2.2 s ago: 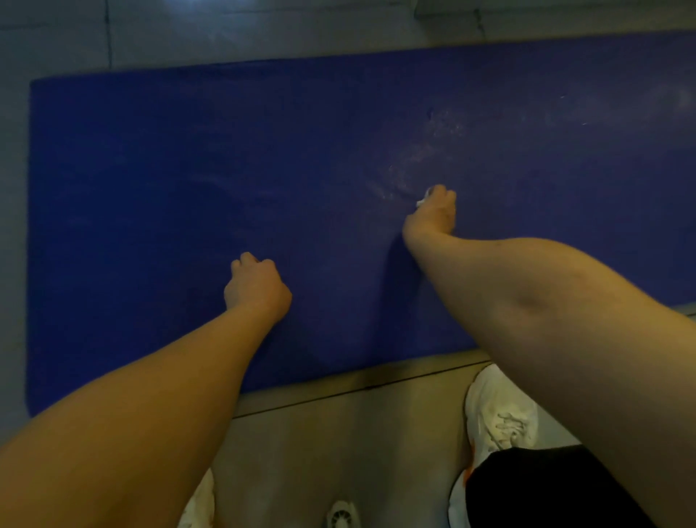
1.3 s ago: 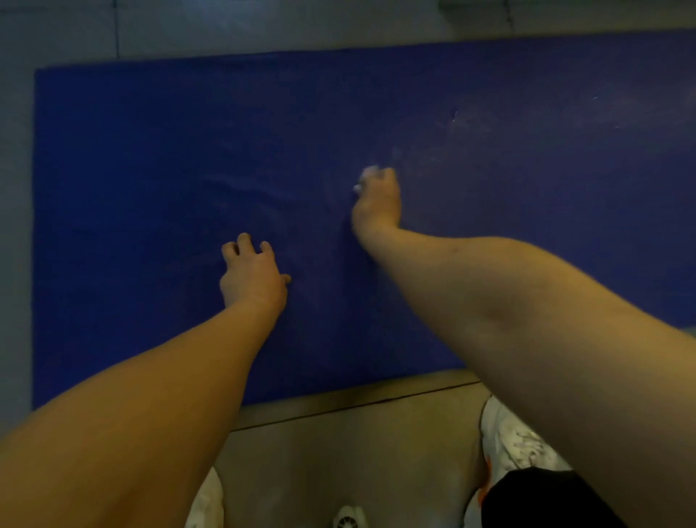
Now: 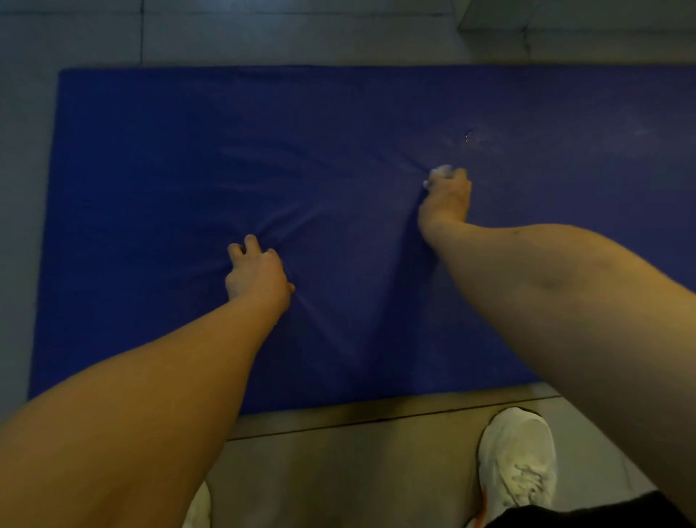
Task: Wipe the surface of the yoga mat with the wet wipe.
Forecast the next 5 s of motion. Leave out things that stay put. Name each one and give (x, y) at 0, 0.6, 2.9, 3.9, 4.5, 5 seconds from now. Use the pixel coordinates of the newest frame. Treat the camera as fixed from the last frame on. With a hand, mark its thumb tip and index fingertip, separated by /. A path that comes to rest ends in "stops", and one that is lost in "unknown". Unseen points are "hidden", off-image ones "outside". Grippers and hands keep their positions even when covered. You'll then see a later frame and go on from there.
white wet wipe: (439, 174) (325, 269) (365, 180) (355, 125) (312, 90) (415, 68)
left hand: (290, 286)/(267, 262) (279, 321)/(266, 287) (324, 199)/(322, 186) (323, 181)/(292, 131) stops
right hand: (431, 176)/(430, 183) (334, 288)/(321, 289) (373, 179)/(374, 176) (325, 146)/(345, 117) (299, 116)/(307, 87) (391, 79)/(415, 67)

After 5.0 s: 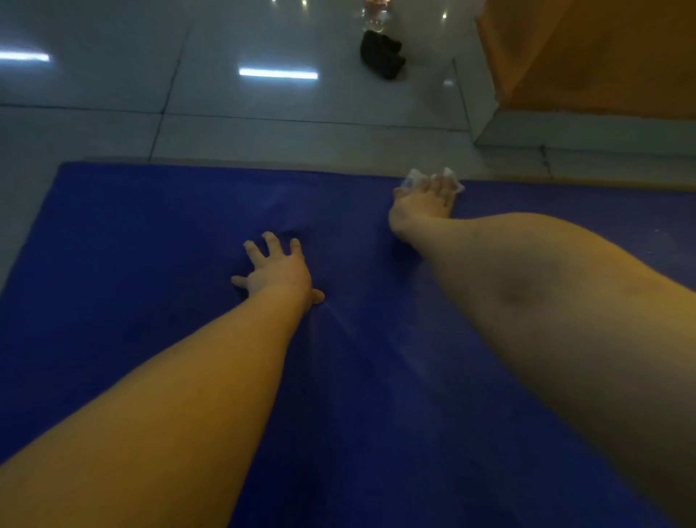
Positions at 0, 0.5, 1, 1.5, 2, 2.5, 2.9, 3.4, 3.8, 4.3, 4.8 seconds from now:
white wet wipe: (431, 181) (458, 185) (347, 200) (331, 213) (443, 212) (457, 222) (307, 251) (420, 228) (244, 258) (272, 289) (470, 258)
left hand: (321, 296)/(292, 236) (319, 296)/(291, 236) (321, 296)/(294, 235) (312, 295)/(294, 235) (323, 295)/(293, 235) (306, 306)/(277, 272) (298, 315)/(277, 267) (298, 312)/(272, 272) (200, 331)/(187, 305) (229, 339)/(220, 309) (301, 344)/(294, 315)
right hand: (405, 189)/(430, 178) (438, 196)/(451, 189) (335, 221)/(344, 196) (311, 253)/(321, 220) (410, 225)/(434, 210) (430, 241)/(447, 219) (295, 289)/(302, 251) (387, 244)/(417, 219) (243, 301)/(237, 256) (263, 342)/(265, 295) (447, 284)/(467, 250)

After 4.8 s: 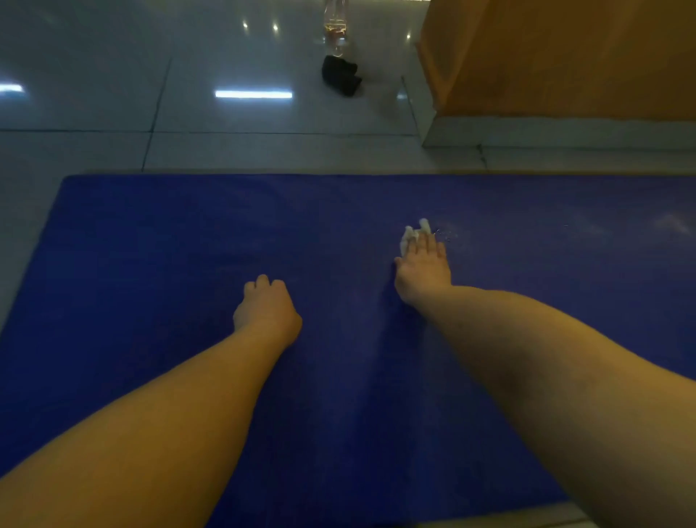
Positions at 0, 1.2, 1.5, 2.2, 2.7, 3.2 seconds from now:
white wet wipe: (416, 234) (413, 275) (390, 291) (381, 329) (406, 286) (354, 275)
left hand: (281, 309)/(275, 288) (297, 334)/(292, 320) (301, 355)/(294, 342) (315, 388)/(300, 353) (308, 391)/(300, 354) (308, 390)/(301, 349)
right hand: (400, 256)/(414, 228) (386, 314)/(405, 271) (352, 338)/(365, 295) (350, 388)/(353, 337) (377, 324)/(398, 284) (354, 312)/(350, 271)

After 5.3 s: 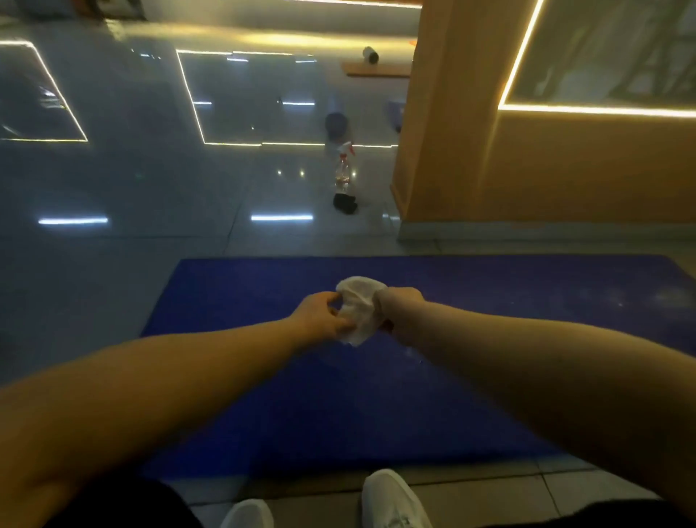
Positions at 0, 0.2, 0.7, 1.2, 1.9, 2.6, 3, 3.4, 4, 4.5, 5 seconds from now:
white wet wipe: (360, 309) (360, 331) (352, 338) (358, 339) (361, 331) (431, 406) (382, 425) (421, 427) (448, 423) (387, 423) (374, 430)
left hand: (358, 320)/(348, 306) (347, 350)/(344, 328) (345, 338)/(340, 324) (354, 330)/(353, 334) (366, 317)/(359, 319) (359, 414)/(357, 409) (362, 434)/(351, 407) (361, 435)/(348, 414) (357, 420)/(347, 416) (360, 432)/(345, 414) (361, 435)/(348, 415)
right hand: (374, 306)/(375, 307) (370, 310)/(369, 323) (348, 329)/(359, 326) (375, 319)/(373, 300) (375, 327)/(365, 325) (432, 414)/(433, 419) (386, 436)/(383, 433) (422, 426)/(421, 427) (456, 431)/(456, 424) (389, 433)/(385, 423) (377, 449)/(373, 436)

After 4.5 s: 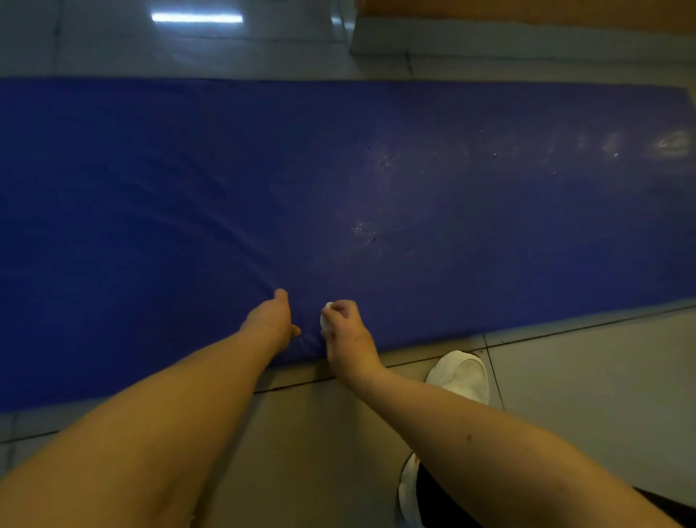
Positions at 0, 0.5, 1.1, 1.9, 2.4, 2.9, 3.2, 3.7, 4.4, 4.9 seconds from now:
white wet wipe: (326, 315) (311, 322) (308, 296) (303, 263) (339, 234) (373, 206) (360, 214) (385, 202) (386, 173) (343, 181)
left hand: (294, 324)/(277, 304) (295, 327)/(279, 306) (297, 325)/(282, 306) (304, 282)/(295, 275) (304, 287)/(295, 275) (302, 288)/(295, 275) (303, 288)/(295, 274) (302, 226)/(281, 225) (309, 239)/(281, 221) (309, 239)/(282, 224)
right hand: (328, 326)/(325, 314) (315, 342)/(310, 328) (382, 277)/(382, 272) (309, 277)/(303, 271) (386, 223)/(387, 223) (374, 201)/(382, 210) (364, 217)/(358, 212) (388, 206)/(390, 208) (385, 184)/(384, 185) (352, 200)/(344, 193)

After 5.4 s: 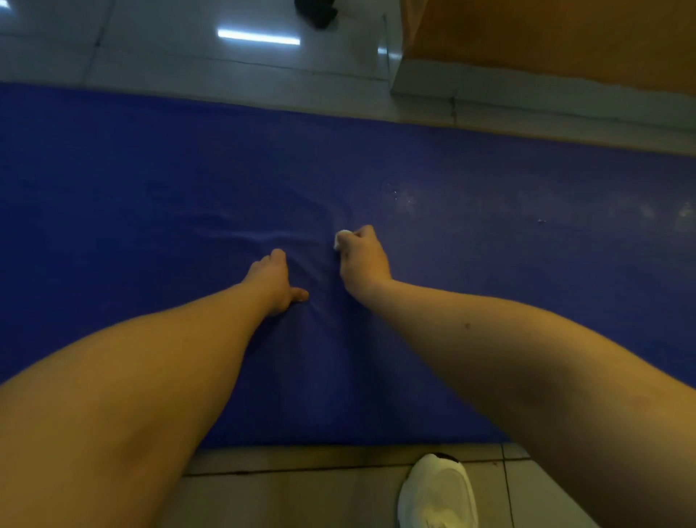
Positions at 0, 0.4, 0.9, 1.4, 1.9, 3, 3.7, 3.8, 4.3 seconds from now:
white wet wipe: (340, 238) (392, 237) (356, 217) (304, 203) (339, 178) (385, 142) (386, 119) (378, 113) (400, 122)
left hand: (309, 294)/(279, 264) (300, 273)/(285, 259) (301, 248)/(291, 205) (299, 250)/(289, 202) (300, 251)/(289, 202) (305, 222)/(284, 170) stops
right hand: (347, 253)/(340, 249) (395, 247)/(393, 248) (354, 224)/(360, 231) (310, 222)/(304, 217) (341, 188)/(338, 191) (385, 150)/(380, 151) (387, 120)/(388, 124) (368, 118)/(369, 120) (400, 128)/(399, 131)

